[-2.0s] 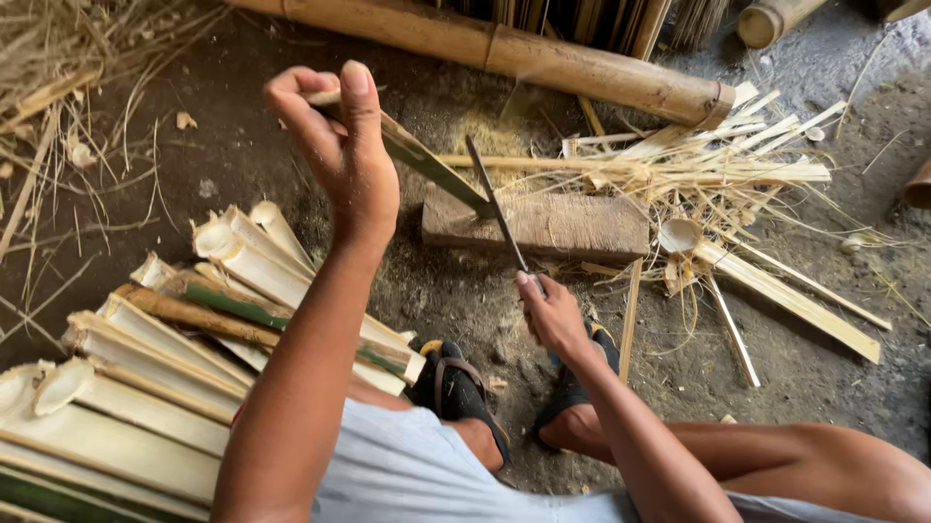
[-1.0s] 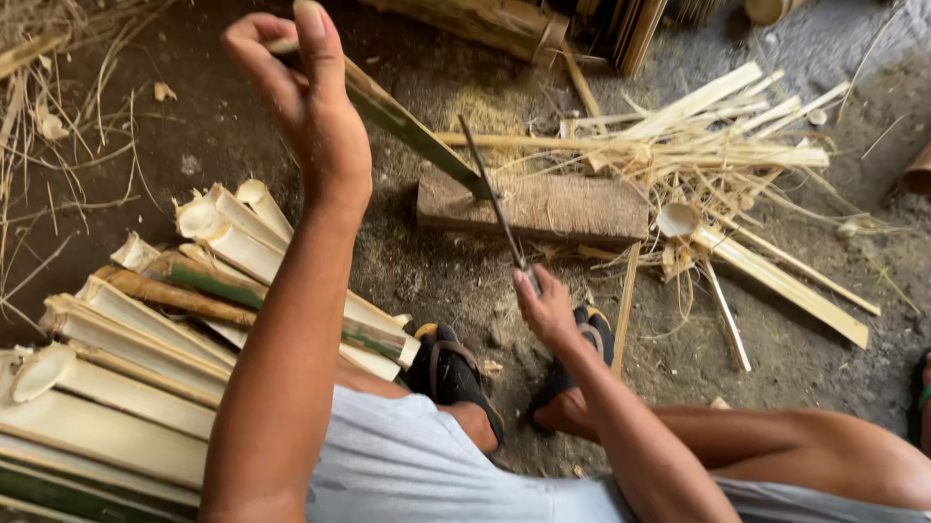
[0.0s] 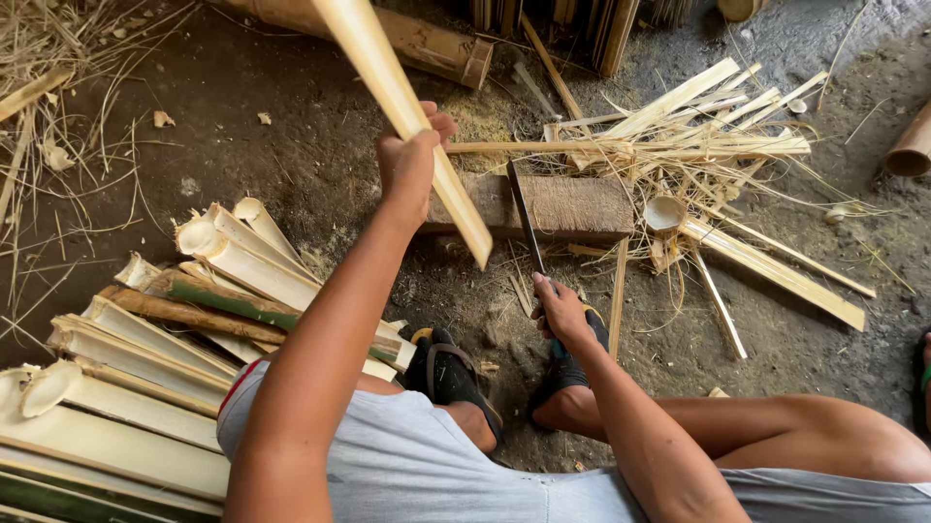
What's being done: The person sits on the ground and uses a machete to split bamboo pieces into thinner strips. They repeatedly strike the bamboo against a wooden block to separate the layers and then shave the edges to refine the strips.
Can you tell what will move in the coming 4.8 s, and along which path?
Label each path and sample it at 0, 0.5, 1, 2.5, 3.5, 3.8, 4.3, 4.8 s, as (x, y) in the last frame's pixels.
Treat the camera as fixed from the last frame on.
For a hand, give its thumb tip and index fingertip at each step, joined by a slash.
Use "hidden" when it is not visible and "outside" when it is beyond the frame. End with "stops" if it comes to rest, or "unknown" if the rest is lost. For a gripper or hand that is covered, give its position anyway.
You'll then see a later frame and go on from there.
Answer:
machete: (529, 235) (489, 221) (498, 223) (533, 231) (510, 221) (500, 214) (528, 233) (526, 215)
flat tapered bamboo strip: (407, 116) (405, 151) (380, 157) (415, 119) (409, 126) (398, 124) (403, 142) (387, 117)
left hand: (437, 137)/(441, 112) (269, 65)/(331, 72) (253, 94)/(322, 100) (377, 74)/(341, 69) (386, 55)/(323, 51) (344, 61)/(265, 66) (357, 73)/(300, 61) (426, 138)/(408, 114)
right hand: (539, 275)/(536, 296) (500, 274)/(511, 298) (513, 261)/(517, 280) (531, 262)/(541, 290) (516, 265)/(517, 288) (517, 266)/(528, 285) (531, 270)/(537, 294) (522, 270)/(543, 259)

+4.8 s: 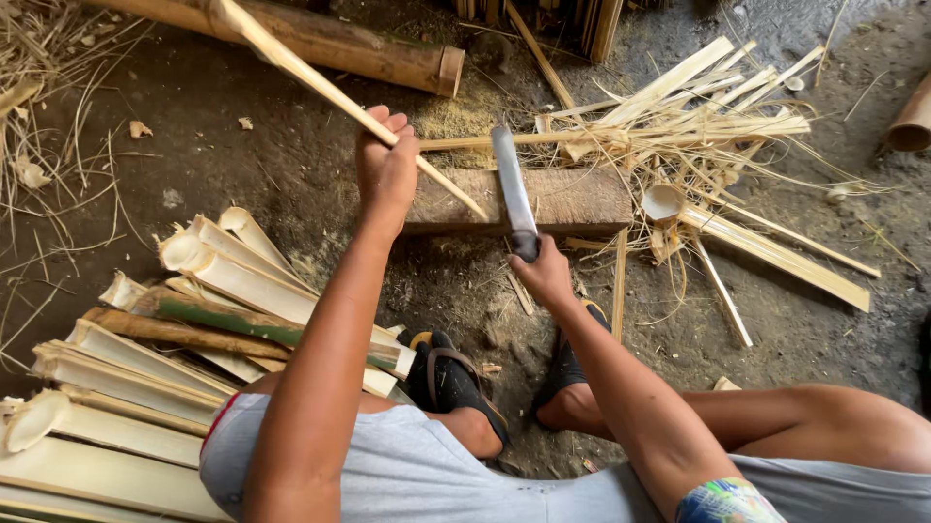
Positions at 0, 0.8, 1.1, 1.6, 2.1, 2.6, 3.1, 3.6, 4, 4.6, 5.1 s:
machete: (518, 206) (516, 192) (516, 192) (516, 192) (516, 192) (520, 205) (531, 225) (483, 184) (481, 218) (539, 177) (533, 214)
flat tapered bamboo strip: (364, 116) (706, 238) (773, 478) (788, 496) hidden hidden hidden hidden hidden hidden hidden
thick green-brown bamboo piece: (269, 327) (269, 327) (269, 327) (269, 327) (269, 327) (250, 352) (350, 161) (400, 201) (382, 223) (463, 210) (518, 300)
left hand: (408, 134)/(388, 111) (717, 274)/(722, 279) (742, 379)/(741, 379) (670, 335)/(672, 335) (357, 311)/(364, 298) (339, 356)/(342, 339) (395, 171)/(375, 167) (406, 161)/(401, 154) (391, 182)/(387, 186) (491, 239)/(467, 218) (518, 309)/(511, 265)
right hand: (517, 262)/(537, 250) (733, 335)/(750, 281) (729, 507)/(774, 496) (713, 397)/(720, 373) (397, 350)/(383, 345) (482, 282)/(479, 253) (526, 273)/(538, 258) (484, 277)/(499, 264) (492, 287)/(503, 278) (555, 300)/(562, 271) (581, 445)/(578, 396)

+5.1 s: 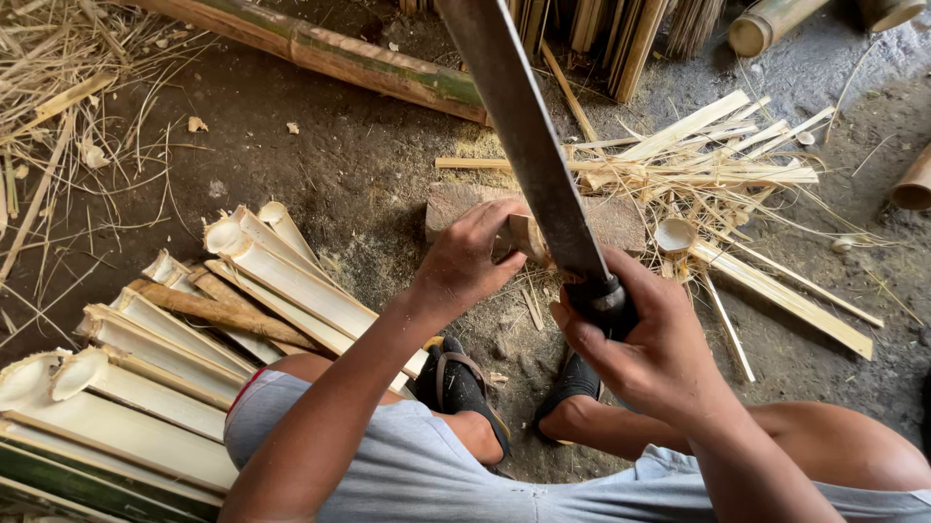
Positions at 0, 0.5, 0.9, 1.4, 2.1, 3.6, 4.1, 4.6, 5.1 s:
machete: (541, 167) (544, 179) (547, 185) (544, 186) (558, 189) (540, 118) (506, 163) (495, 171) (498, 200)
thick green-brown bamboo piece: (524, 235) (524, 230) (525, 229) (523, 226) (537, 225) (535, 125) (538, 122) (587, 100) (577, 159)
left hand: (523, 257)/(521, 212) (524, 251)/(518, 203) (524, 251)/(517, 200) (523, 245)/(515, 213) (529, 241)/(519, 213) (477, 2)/(443, 47) (488, 51)/(460, 92) (491, 89)/(473, 118) (485, 128)/(458, 154)
right hand: (564, 320)/(564, 284) (560, 316)/(565, 287) (561, 315)/(565, 288) (551, 310)/(573, 283) (573, 315)/(604, 292) (561, 212)/(571, 195) (549, 244)/(562, 222) (551, 239)/(559, 226) (531, 227)/(528, 196)

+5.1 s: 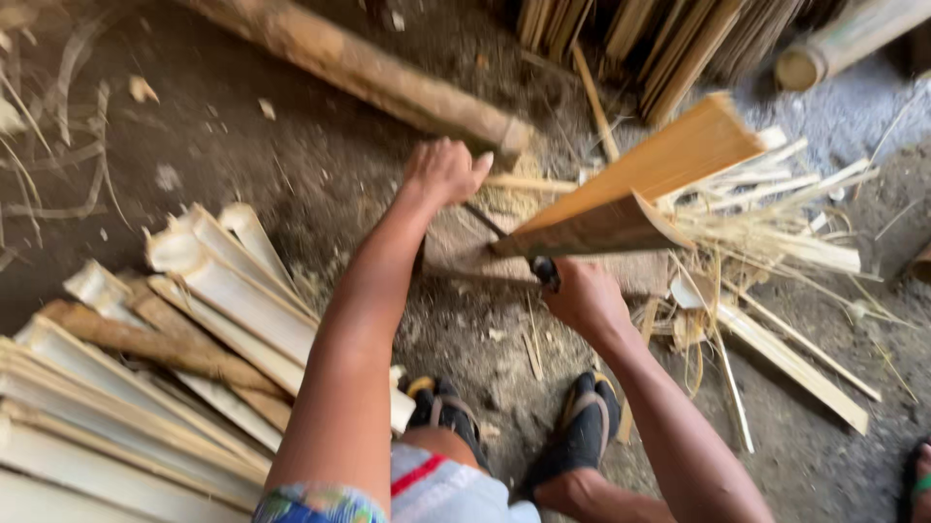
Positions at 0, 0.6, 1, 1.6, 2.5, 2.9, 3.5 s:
machete: (495, 228) (486, 230) (518, 175) (483, 280) (490, 274) (508, 287) (494, 281)
thick green-brown bamboo piece: (611, 211) (639, 164) (698, 247) (616, 188) (568, 210) (551, 218) (575, 197)
left hand: (493, 148)/(458, 176) (500, 175)/(483, 177) (538, 182)/(555, 111) (604, 262)/(527, 103) (445, 178)/(450, 199) (466, 169)/(470, 194) (496, 150)/(492, 179)
right hand: (542, 277)/(541, 240) (516, 293)/(523, 275) (508, 289)/(520, 284) (487, 307)/(494, 297) (483, 311)/(492, 303) (493, 309)/(506, 302) (494, 320)/(498, 315)

